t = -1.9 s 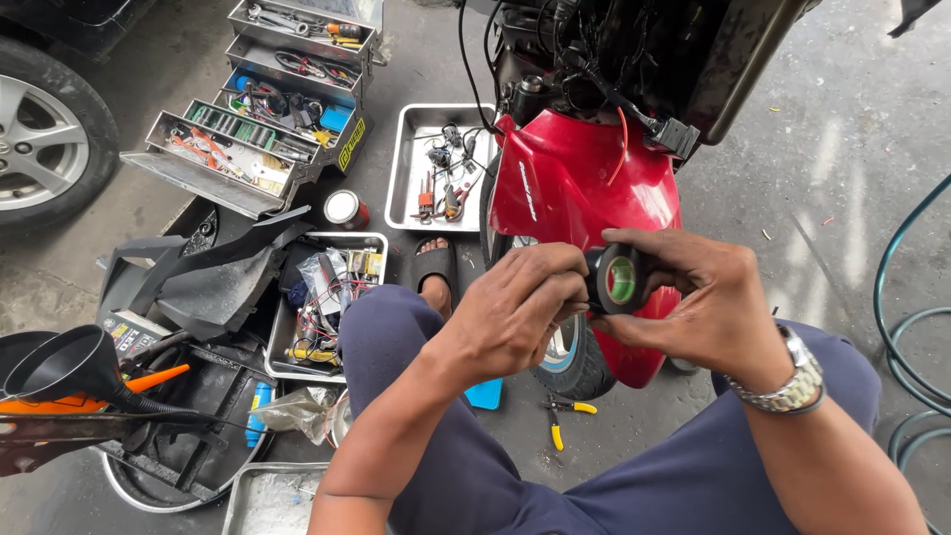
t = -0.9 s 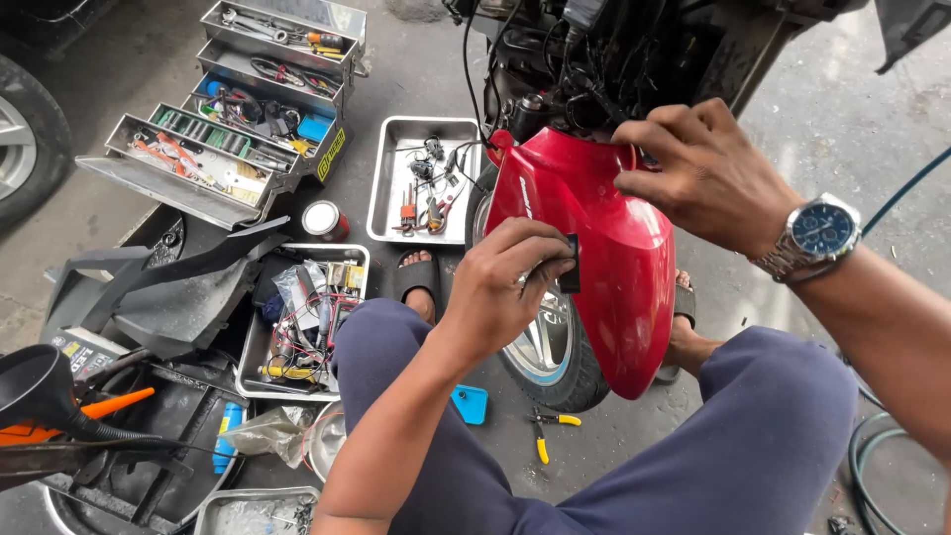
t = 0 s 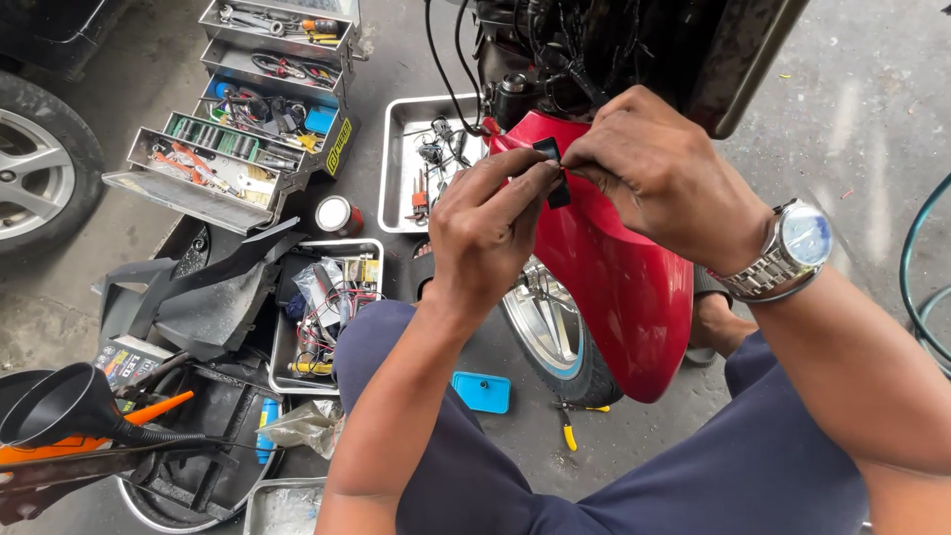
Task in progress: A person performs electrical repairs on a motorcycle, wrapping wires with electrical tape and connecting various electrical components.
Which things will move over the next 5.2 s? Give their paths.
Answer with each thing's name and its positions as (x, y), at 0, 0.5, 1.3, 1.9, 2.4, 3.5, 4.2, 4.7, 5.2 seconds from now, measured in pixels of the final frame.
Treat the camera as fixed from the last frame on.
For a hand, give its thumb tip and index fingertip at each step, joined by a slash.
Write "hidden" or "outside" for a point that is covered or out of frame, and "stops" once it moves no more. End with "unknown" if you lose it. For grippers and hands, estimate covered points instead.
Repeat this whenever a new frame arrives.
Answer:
black electrical tape roll: (553, 172) (558, 171) (556, 181) (559, 219) (561, 171) (547, 129) (612, 194) (602, 207) (574, 187)
red wire: (565, 169) (568, 171) hidden hidden hidden hidden (596, 136) (597, 149) (590, 152)
left hand: (548, 179)/(554, 166) (551, 167)/(550, 172) (579, 200)/(551, 153) (535, 211)/(539, 166) (553, 179)/(547, 173) (551, 184)/(545, 175) (557, 190)/(558, 176) (552, 189)/(570, 172) (557, 194)/(564, 185)
right hand: (577, 161)/(572, 161) (576, 163)/(580, 162) (572, 165)/(578, 160) (571, 165)/(575, 164) (569, 162)/(572, 163) (531, 137)/(552, 77) (607, 224)/(625, 146) (605, 225)/(607, 169) (574, 222)/(565, 212)

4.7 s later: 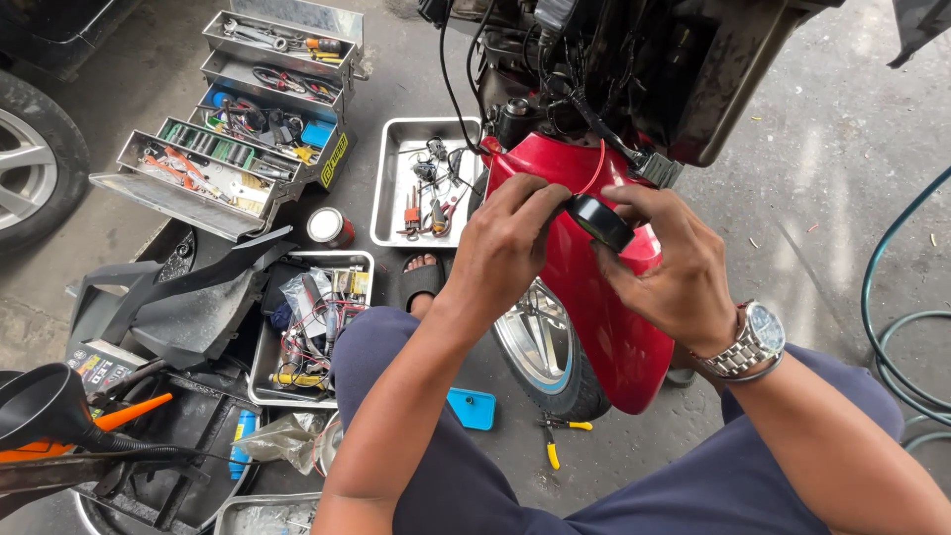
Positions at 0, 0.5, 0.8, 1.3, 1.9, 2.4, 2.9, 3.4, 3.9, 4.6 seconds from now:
black electrical tape roll: (599, 221) (574, 202) (558, 177) (588, 166) (581, 185) (585, 151) (576, 151) (630, 181) (613, 205) (592, 160)
red wire: (597, 168) (592, 169) (593, 171) (585, 166) (600, 161) (605, 163) (607, 154) (609, 146) (598, 159) (600, 162)
left hand: (553, 203)/(570, 188) (558, 208)/(565, 200) (559, 207)/(571, 196) (538, 190)/(545, 182) (555, 196)/(562, 191) (574, 208)/(579, 201) (562, 199)/(568, 186) (584, 201)/(585, 178) (563, 197)/(575, 185) (579, 202)/(586, 196)
right hand: (601, 239)/(606, 186) (573, 234)/(566, 225) (572, 213)/(567, 158) (578, 200)/(588, 180) (582, 209)/(598, 197) (605, 198)/(598, 153) (583, 186)/(595, 143) (606, 199)/(612, 185) (606, 222)/(621, 221) (603, 188)/(614, 165)

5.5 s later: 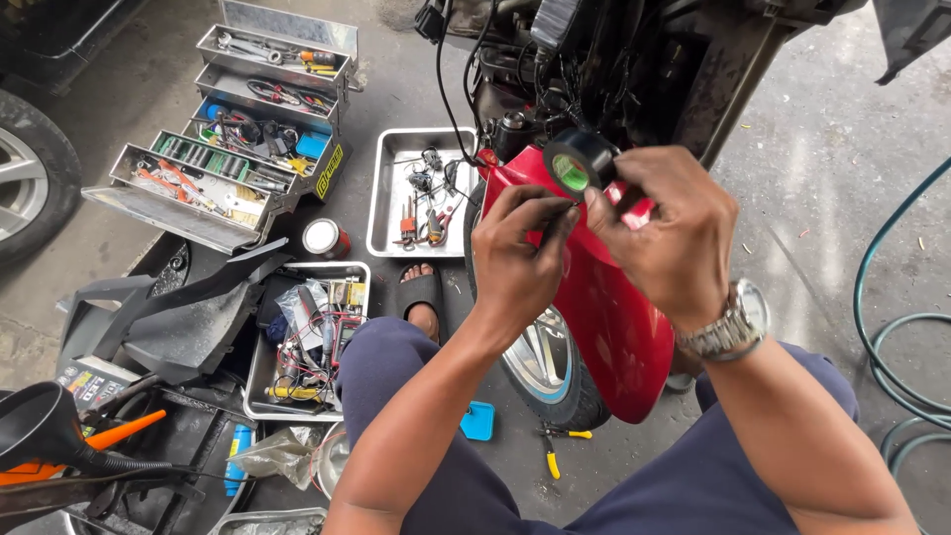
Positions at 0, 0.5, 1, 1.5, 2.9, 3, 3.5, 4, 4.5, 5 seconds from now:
black electrical tape roll: (578, 165) (622, 205) (592, 189) (578, 183) (592, 200) (595, 197) (592, 197) (511, 188) (494, 166) (491, 139)
wiring harness with black multi-pin connector: (672, 183) (672, 183) (672, 183) (672, 183) (672, 183) (672, 183) (672, 183) (672, 183) (600, 196) (529, 223)
left hand: (571, 208)/(570, 202) (571, 200)/(574, 198) (587, 215)/(584, 202) (602, 230)/(597, 211) (545, 233)/(554, 171) (556, 218)/(557, 167) (549, 211)/(559, 178) (510, 184)/(506, 157) (524, 191)/(492, 135) (499, 184)/(462, 116)
right hand: (585, 183)/(612, 171) (606, 204)/(631, 175) (595, 215)/(609, 187) (608, 202)/(601, 219) (547, 206)/(531, 221) (550, 203)/(537, 215) (562, 203)/(548, 219) (538, 212)/(528, 230) (515, 226)/(519, 219) (483, 152)/(485, 98)

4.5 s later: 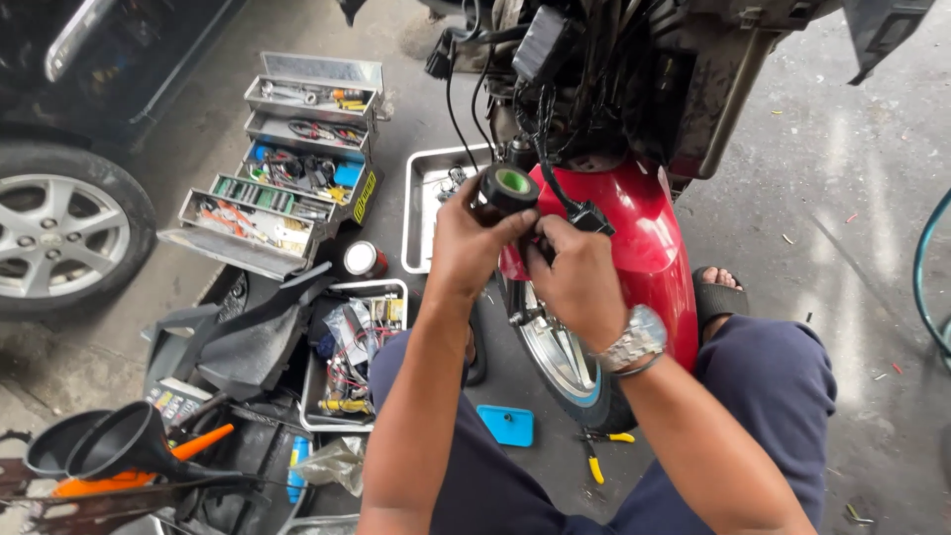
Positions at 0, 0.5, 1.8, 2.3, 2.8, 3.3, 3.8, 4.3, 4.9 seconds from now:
black electrical tape roll: (507, 192) (498, 173) (527, 199) (522, 165) (533, 173) (560, 209) (512, 204) (513, 156) (566, 204)
wiring harness with black multi-pin connector: (591, 223) (540, 247) hidden (557, 258) (549, 250) (552, 220) (554, 235) (556, 253) (556, 245)
left hand: (535, 213)/(503, 164) (510, 210)/(474, 151) (512, 200)/(506, 202) (535, 216)/(523, 214) (524, 214)/(522, 203) (518, 192)/(523, 202) (522, 209)/(519, 199) (511, 203)/(517, 224) (531, 197)/(529, 191)
right hand: (529, 246)/(532, 239) (491, 185)/(490, 138) (556, 214)/(550, 154) (513, 183)/(544, 152) (553, 184)/(572, 127) (543, 235)/(577, 249) (557, 222)/(557, 183) (510, 180)/(535, 167) (547, 223)/(587, 222)

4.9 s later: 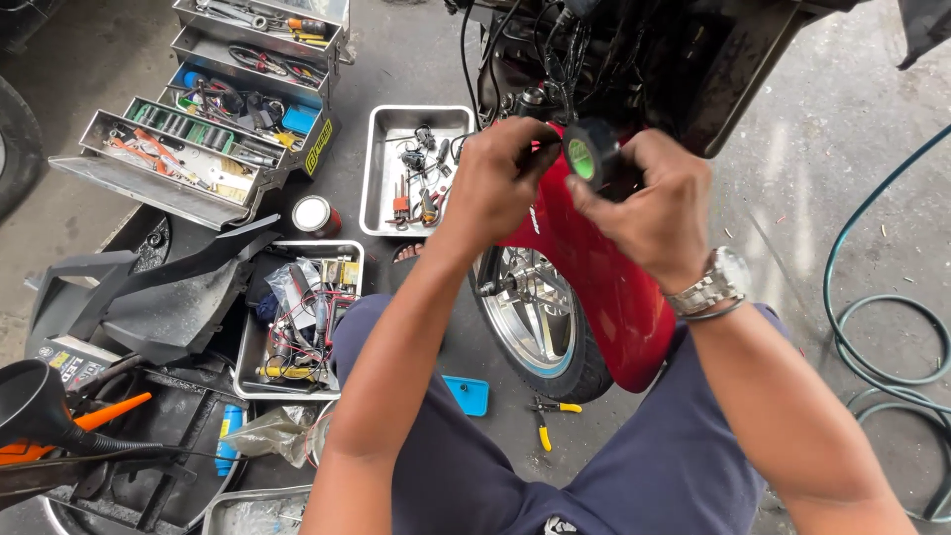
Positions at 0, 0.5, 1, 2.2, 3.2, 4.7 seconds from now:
black electrical tape roll: (591, 155) (540, 142) (531, 104) (618, 133) (570, 140) hidden
wiring harness with black multi-pin connector: (605, 185) (601, 181) (603, 188) (603, 203) (614, 155) (625, 129)
left hand: (555, 143)/(554, 135) (559, 148)/(556, 143) (555, 146)/(543, 179) (582, 162)/(575, 150) (602, 141)/(587, 160) (595, 95)/(588, 113)
right hand: (569, 173)/(611, 175) (625, 165)/(611, 137) (533, 119)/(570, 112) (625, 128)/(634, 120) (607, 155)/(596, 110) (622, 148)/(622, 147)

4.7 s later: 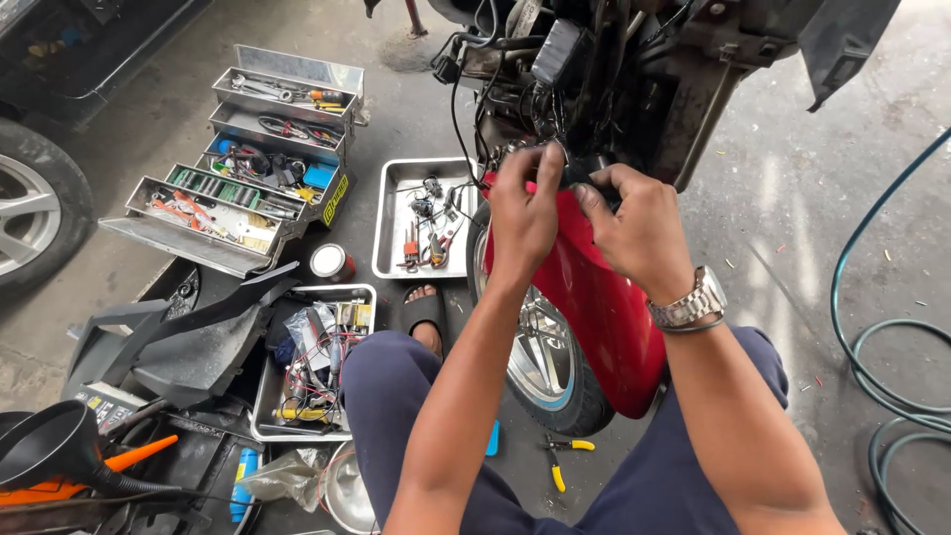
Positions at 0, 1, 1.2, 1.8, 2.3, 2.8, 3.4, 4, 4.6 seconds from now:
wiring harness with black multi-pin connector: (590, 174) (566, 175) (579, 182) (615, 202) (642, 217) (605, 236) (565, 156) (635, 207) (635, 207)
thin black wire bundle: hidden hidden hidden hidden hidden hidden (612, 142) (627, 129) (625, 133)
left hand: (556, 148)/(556, 162) (564, 189)/(544, 209) (571, 241)/(540, 254) (366, 409)/(339, 422) (411, 472)/(387, 448) (516, 207)/(548, 182) (583, 132)/(579, 123) (600, 177)/(560, 168) (629, 147)/(627, 132)
right hand: (589, 190)/(590, 189) (569, 166)/(565, 165) (564, 163)/(564, 167) unknown

